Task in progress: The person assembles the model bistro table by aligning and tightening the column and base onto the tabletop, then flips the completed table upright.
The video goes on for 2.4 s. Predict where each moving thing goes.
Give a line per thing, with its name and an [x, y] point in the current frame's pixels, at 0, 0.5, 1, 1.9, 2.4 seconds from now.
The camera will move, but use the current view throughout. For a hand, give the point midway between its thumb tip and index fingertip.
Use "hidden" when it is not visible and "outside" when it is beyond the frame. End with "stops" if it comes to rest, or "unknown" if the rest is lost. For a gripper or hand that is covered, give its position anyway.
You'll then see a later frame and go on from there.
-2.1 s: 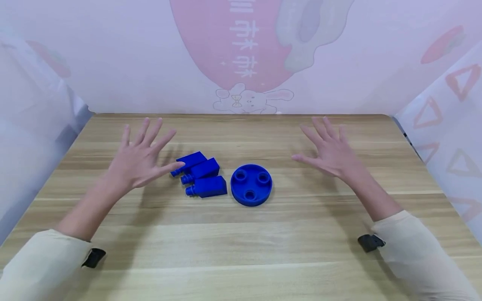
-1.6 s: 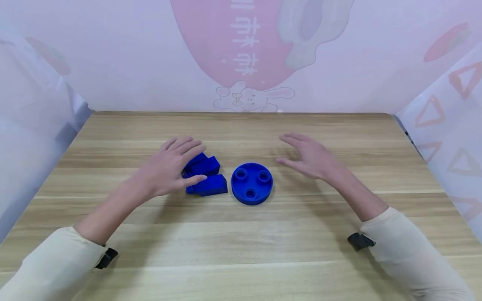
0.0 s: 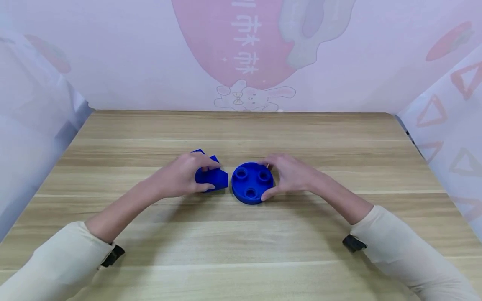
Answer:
blue threaded table leg: [212, 179] [219, 163] [228, 162] [252, 177] [256, 182]
left hand: [208, 177] [212, 163] [217, 158] [242, 173] [245, 179]

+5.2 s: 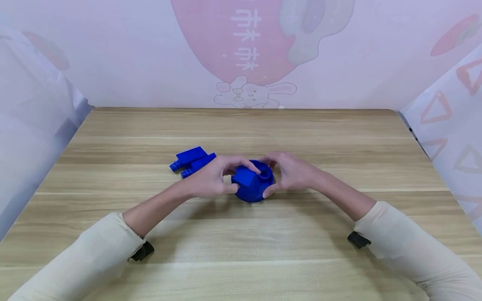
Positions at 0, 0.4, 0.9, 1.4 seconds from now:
blue threaded table leg: [246, 181] [248, 178] [254, 177] [255, 176]
left hand: [240, 180] [245, 175] stops

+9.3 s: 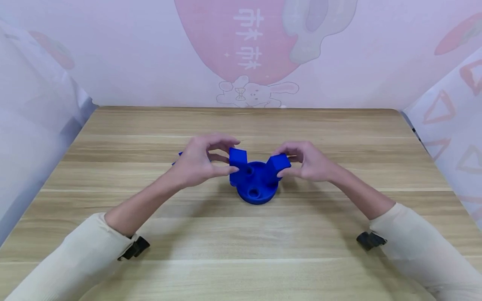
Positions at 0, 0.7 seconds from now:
blue threaded table leg: [237, 166] [254, 176]
left hand: [229, 157] [247, 173]

